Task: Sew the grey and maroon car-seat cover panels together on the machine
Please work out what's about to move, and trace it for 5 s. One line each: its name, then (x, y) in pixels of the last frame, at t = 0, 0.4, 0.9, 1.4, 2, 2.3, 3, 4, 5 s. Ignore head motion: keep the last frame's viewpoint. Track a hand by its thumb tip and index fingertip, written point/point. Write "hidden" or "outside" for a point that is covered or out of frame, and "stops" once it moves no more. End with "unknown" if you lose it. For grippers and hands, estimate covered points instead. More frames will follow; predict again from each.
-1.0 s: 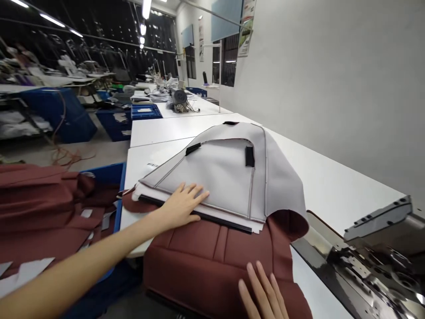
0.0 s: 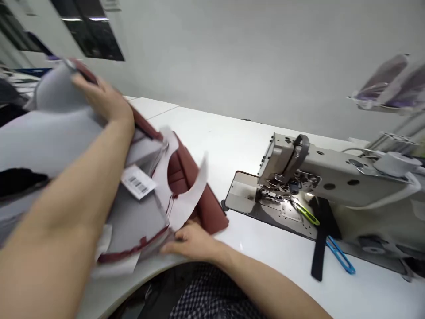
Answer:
grey and maroon car-seat cover: (113, 182) (150, 207) (159, 199) (186, 194) (192, 195) (193, 194) (191, 197) (192, 202) (198, 202)
left hand: (98, 87)/(79, 81) (181, 155)/(175, 145) (218, 181)/(218, 183) (255, 198)/(256, 201) (254, 195)/(252, 200) (254, 197)/(251, 198) (256, 191)/(253, 193) (252, 206)/(256, 210) (250, 201)/(254, 206)
right hand: (160, 251)/(167, 252) (181, 269)/(180, 273) (208, 246)/(208, 224) (244, 222)/(238, 217) (251, 217)/(248, 217) (256, 212)/(251, 216) (260, 207)/(255, 207) (258, 220)/(252, 214) (256, 210)/(252, 213)

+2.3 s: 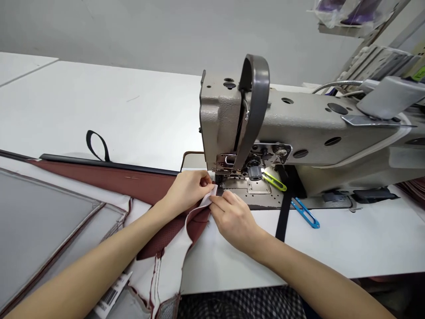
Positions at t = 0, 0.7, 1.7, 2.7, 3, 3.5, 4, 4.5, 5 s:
grey and maroon car-seat cover: (93, 230) (90, 237) (92, 248) (105, 243) (99, 249) (102, 257) (102, 248) (104, 246) (112, 242)
left hand: (213, 185)/(209, 188) (214, 177)/(210, 180) (210, 200)/(219, 201) (207, 195)/(215, 196) (209, 189)/(215, 192) (206, 190)/(214, 188) (214, 196)/(219, 197) (218, 191)/(222, 196) (216, 195)/(223, 190)
right hand: (217, 205)/(213, 210) (223, 195)/(217, 197) (223, 212)/(215, 206) (218, 202)/(214, 205) (221, 200)/(215, 200) (218, 188)/(214, 191) (221, 227)/(216, 220) (230, 202)/(221, 206) (230, 209)/(227, 215)

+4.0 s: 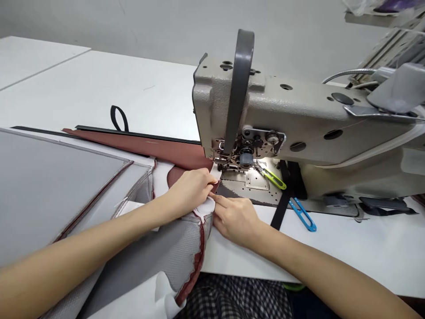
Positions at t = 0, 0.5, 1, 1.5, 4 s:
grey and maroon car-seat cover: (103, 213) (105, 211) (111, 208) (118, 202) (97, 181)
left hand: (209, 184)/(215, 187) (214, 180)/(218, 186) (211, 182)/(220, 179) (205, 198)/(215, 191) (146, 190)/(159, 166)
right hand: (213, 214)/(209, 207) (225, 192)/(216, 194) (224, 199)/(221, 205) (225, 200)/(217, 201) (218, 196)/(217, 200)

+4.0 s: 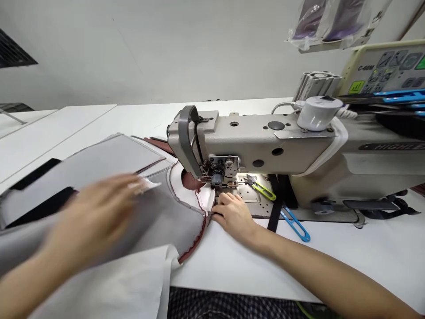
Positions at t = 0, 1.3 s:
grey and maroon car-seat cover: (113, 208) (128, 192)
left hand: (146, 212)/(156, 192) (198, 194)/(207, 197)
right hand: (213, 213)/(213, 217) (218, 207)/(209, 203)

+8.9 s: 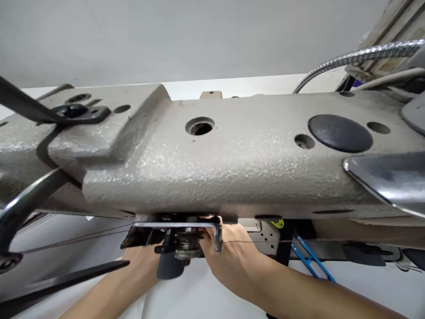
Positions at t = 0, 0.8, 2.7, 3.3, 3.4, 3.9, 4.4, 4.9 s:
grey and maroon car-seat cover: (60, 253) (44, 248) (15, 255) (11, 263) (16, 262) (26, 266) (40, 261) (45, 259)
lime-green thread snips: (276, 223) (276, 223) hidden (267, 249) (241, 260) (220, 256) (215, 253) (223, 248)
black fabric strip: (284, 251) (284, 251) (284, 251) (255, 300) (245, 253) stops
left hand: (173, 244)/(186, 236) (171, 236)/(187, 231) (176, 232)/(193, 222) (186, 234)/(192, 226) (186, 233)/(192, 225) (186, 235)/(191, 231) (186, 233)/(191, 230) (186, 232)/(193, 225)
right hand: (210, 240)/(203, 239) (209, 239)/(204, 238) (274, 223)/(265, 223) (273, 257)/(273, 263) (254, 268)/(259, 275) (216, 241)/(230, 257) (215, 237)/(228, 253) (223, 231)/(229, 248)

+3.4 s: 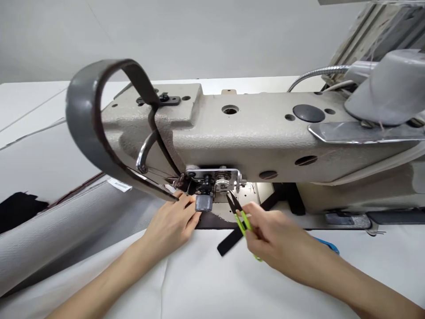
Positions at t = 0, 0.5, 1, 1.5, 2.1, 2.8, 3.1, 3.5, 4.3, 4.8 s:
grey and maroon car-seat cover: (73, 217) (81, 221) (90, 218) (93, 217) (90, 218) (62, 219) (58, 221) (50, 227) (58, 221) (56, 232)
lime-green thread snips: (244, 224) (227, 224) (223, 223) (228, 220) (257, 191) (265, 199) stops
left hand: (197, 208)/(201, 204) (197, 209)/(201, 209) (197, 209)/(200, 208) (197, 208)/(202, 204) (196, 209)/(200, 210) (195, 206)/(197, 201) (193, 205)/(193, 202) (188, 219)/(191, 217) (185, 212)/(200, 204) (190, 206)/(198, 200)
right hand: (255, 231)/(259, 232) (223, 214)/(235, 224) (222, 212)/(233, 222) (228, 207)/(233, 220) (271, 208)/(258, 208) (216, 210)/(204, 200) (209, 203)/(203, 203) (208, 210)/(202, 210) (216, 216)/(204, 204) (216, 212)/(206, 198)

